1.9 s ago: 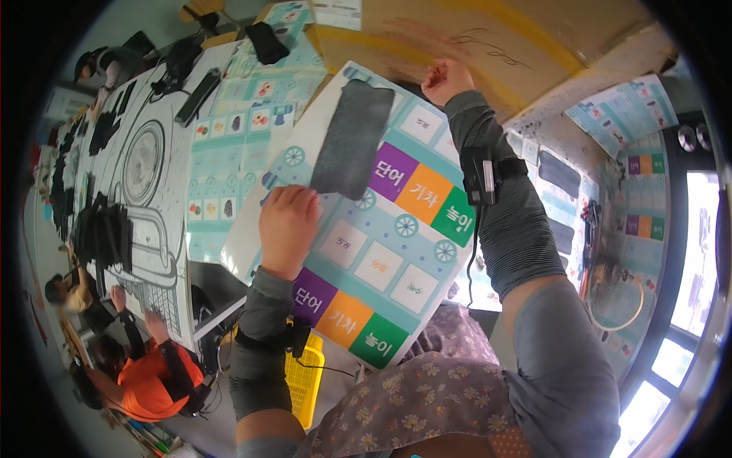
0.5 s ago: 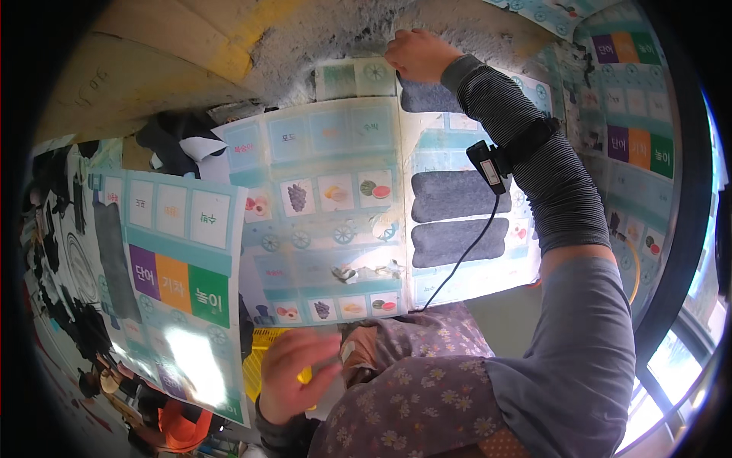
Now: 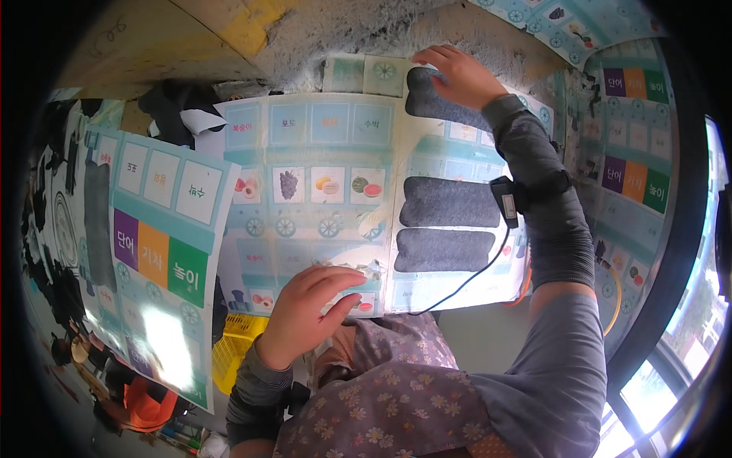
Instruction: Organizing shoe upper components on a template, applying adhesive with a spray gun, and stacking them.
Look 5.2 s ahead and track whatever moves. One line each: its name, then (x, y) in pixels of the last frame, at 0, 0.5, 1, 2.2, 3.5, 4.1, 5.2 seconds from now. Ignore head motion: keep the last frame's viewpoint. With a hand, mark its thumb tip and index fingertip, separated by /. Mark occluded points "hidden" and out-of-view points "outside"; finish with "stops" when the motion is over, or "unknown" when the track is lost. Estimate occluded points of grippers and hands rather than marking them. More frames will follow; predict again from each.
mottled gray fabric piece: (446, 101) (446, 109) (568, 328) (124, 247) (130, 257) stops
left hand: (352, 299)/(359, 279) (349, 306)/(353, 290) (344, 350)/(348, 325) (131, 298)/(124, 285) (118, 316)/(113, 313) (295, 365)/(294, 348) (316, 335)/(315, 320)
right hand: (433, 74)/(421, 64) (443, 84)/(436, 79) (627, 261)/(625, 262) (184, 128)/(194, 116) (453, 238)/(456, 231) (412, 174)/(412, 171) (411, 172)/(409, 168)

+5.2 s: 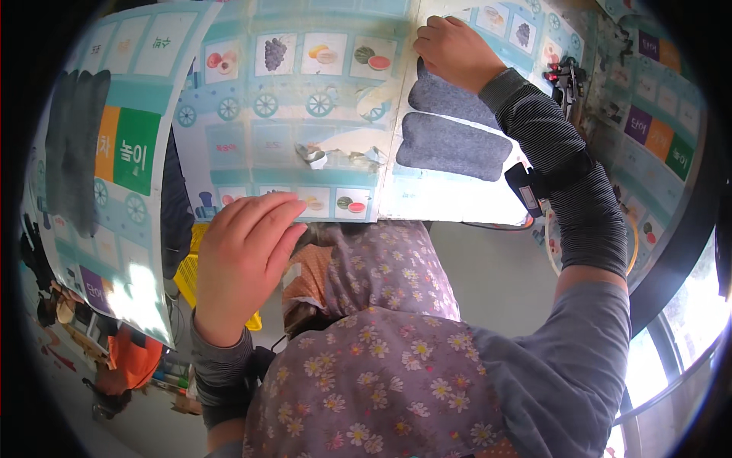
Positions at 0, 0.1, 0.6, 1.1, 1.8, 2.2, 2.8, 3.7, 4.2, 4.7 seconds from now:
mottled gray fabric piece: (457, 98) (458, 98) (452, 97) (456, 100) (455, 100) (453, 101) (552, 229) (127, 199) (145, 167) (133, 163)
left hand: (297, 230)/(296, 207) (292, 229)/(291, 206) (299, 220)/(300, 197) (301, 213)/(303, 192) (303, 211)/(304, 190) (315, 210)/(320, 191) (348, 246)/(355, 223) (122, 285)/(134, 238) (142, 265)/(135, 253) (119, 291)/(103, 276)
right hand: (428, 56)/(426, 51) (428, 55)/(424, 50) (441, 64)/(433, 55) (430, 52)/(430, 48) (448, 63)/(442, 58) (432, 62)/(428, 55) (589, 199)/(584, 198) (159, 51)/(174, 45) (213, 44)/(226, 23) (426, 140)/(429, 140)

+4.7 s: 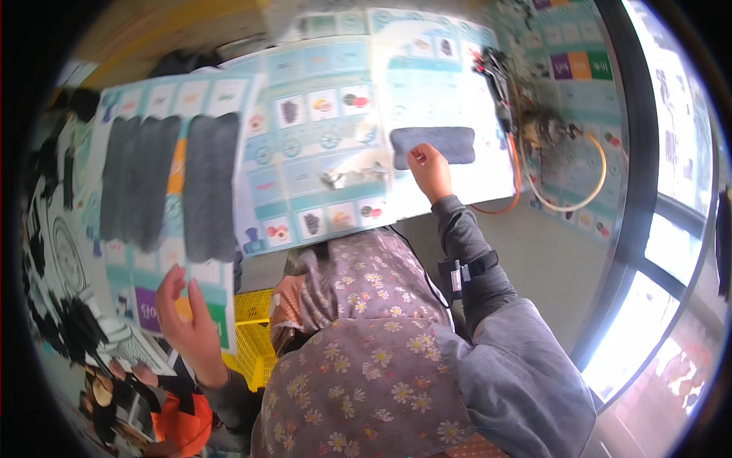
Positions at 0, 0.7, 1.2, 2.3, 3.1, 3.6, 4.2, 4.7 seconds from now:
mottled gray fabric piece: (432, 147) (432, 147) (434, 148) (433, 148) (471, 143) (454, 181) (163, 325) (152, 282)
left hand: (191, 283)/(177, 268) (387, 147)/(383, 144) (387, 137)/(382, 136) (387, 137)/(383, 138) (444, 158)/(438, 145) (402, 215)/(383, 192) (115, 308)/(108, 293) (118, 254)/(113, 245)
right hand: (412, 152)/(415, 151) (450, 146)/(451, 143) (439, 155)/(442, 152) (426, 159)/(428, 155) (431, 189)/(408, 192) (500, 154)/(475, 133) (220, 283)/(220, 276) (219, 320)/(209, 297)

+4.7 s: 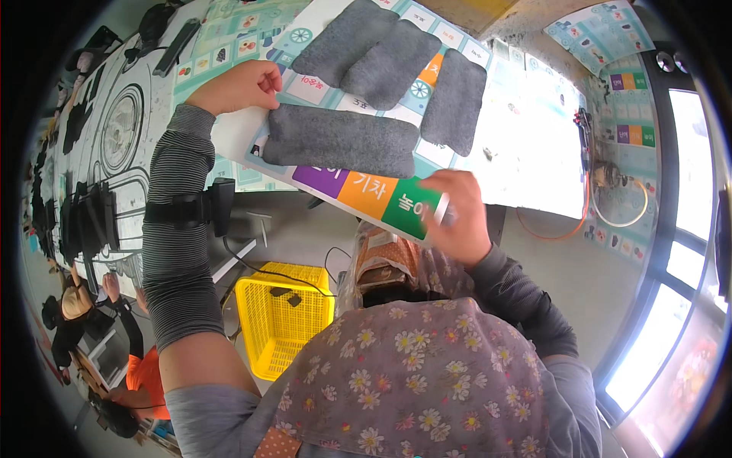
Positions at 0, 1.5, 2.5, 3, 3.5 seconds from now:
mottled gray fabric piece: (341, 140) (356, 157) stops
left hand: (273, 105)/(272, 93) (228, 155)/(208, 150) (284, 195)/(288, 191) (276, 200)/(281, 196) (247, 208)/(258, 189)
right hand: (430, 202)/(435, 174) (397, 229)/(405, 183) (436, 208)/(430, 192) (483, 155)/(481, 142) (467, 133)/(461, 126)

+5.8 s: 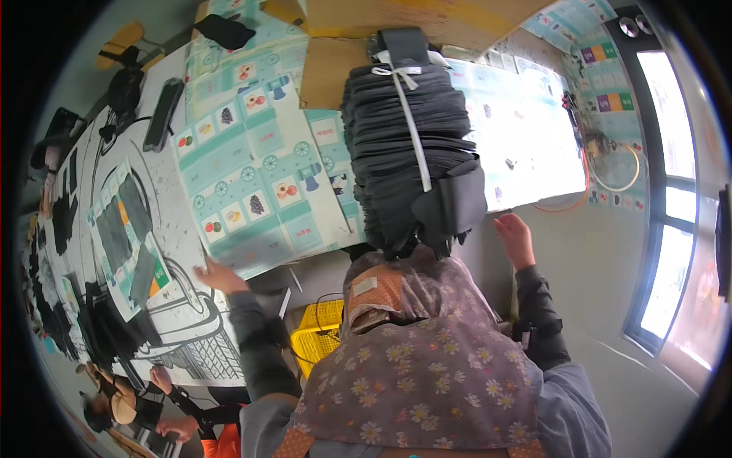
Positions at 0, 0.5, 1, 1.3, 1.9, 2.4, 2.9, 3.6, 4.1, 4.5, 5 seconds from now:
smooth black fabric piece: (452, 200) (427, 191) (363, 193) (322, 170) (502, 162) (528, 139) (527, 109) (534, 106) (462, 84) (470, 81) (477, 83)
smooth black fabric piece: hidden hidden hidden hidden (513, 100) (548, 97) (530, 108) (523, 138) (524, 185) (517, 182) (519, 181)
left hand: (210, 259)/(196, 264) (451, 229)/(459, 192) (356, 213)/(352, 204) (354, 200)/(340, 186) (506, 120)/(512, 102) (549, 113)/(544, 111) (546, 112)/(536, 107) (521, 131)/(513, 128) (525, 174)/(508, 161) (517, 169)/(501, 158) (516, 167)/(504, 158)
right hand: (496, 220)/(498, 222) (468, 195)/(470, 176) (516, 218)/(513, 213) (499, 199)/(492, 194) (547, 140)/(553, 134) (567, 141)/(567, 129) (575, 126)/(547, 116) (544, 98)/(541, 99) (462, 76)/(463, 77) (471, 75)/(474, 72) (488, 77)/(489, 74)

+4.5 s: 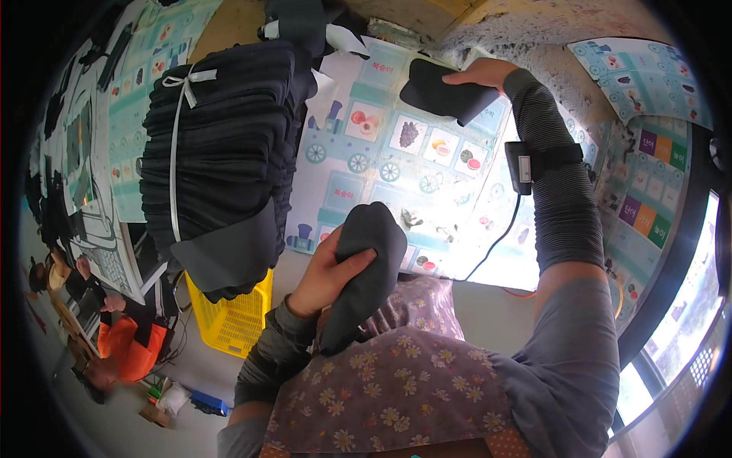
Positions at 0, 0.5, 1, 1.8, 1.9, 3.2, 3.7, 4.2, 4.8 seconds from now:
smooth black fabric piece: (364, 273) (374, 270) (373, 268) (368, 226) (368, 213) (426, 152) (427, 139) (423, 141) (436, 141)
smooth black fabric piece: hidden hidden hidden hidden hidden (371, 179) (374, 185) (366, 185) (387, 250)
left hand: (373, 256)/(374, 223) (383, 250)/(384, 225) (380, 240)/(383, 223) (346, 203)/(359, 198) (346, 198)/(359, 189) (366, 143)/(360, 143) (379, 140)/(366, 145) (364, 147)/(351, 139) (369, 226)/(357, 197)
right hand: (449, 84)/(467, 83) (477, 97)/(489, 95) (515, 116)/(519, 105) (407, 146)/(394, 149) (423, 158)/(398, 162) (473, 167)/(473, 160) (472, 148)/(481, 149) (475, 178)/(474, 158) (427, 199)/(381, 194)

